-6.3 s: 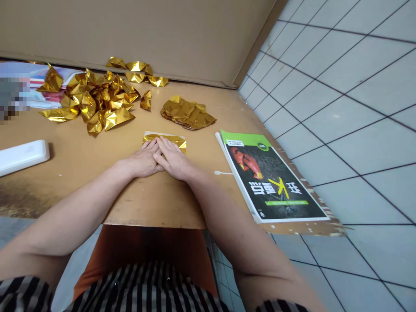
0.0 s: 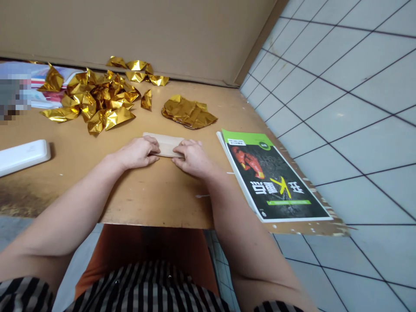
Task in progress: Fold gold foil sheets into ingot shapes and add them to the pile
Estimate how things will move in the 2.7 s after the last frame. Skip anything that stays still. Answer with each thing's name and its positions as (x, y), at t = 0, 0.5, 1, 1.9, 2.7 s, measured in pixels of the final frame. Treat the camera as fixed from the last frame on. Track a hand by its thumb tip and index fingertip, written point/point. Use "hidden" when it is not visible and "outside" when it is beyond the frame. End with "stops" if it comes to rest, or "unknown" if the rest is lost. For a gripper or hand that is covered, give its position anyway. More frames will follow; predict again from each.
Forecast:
left hand: (155, 157)/(158, 157) (160, 165)/(161, 157) (155, 155)/(158, 153) (142, 144)/(147, 147) (159, 157)/(156, 157)
right hand: (172, 158)/(172, 158) (163, 161)/(162, 155) (172, 156)/(168, 154) (181, 152)/(175, 153) (166, 161)/(163, 158)

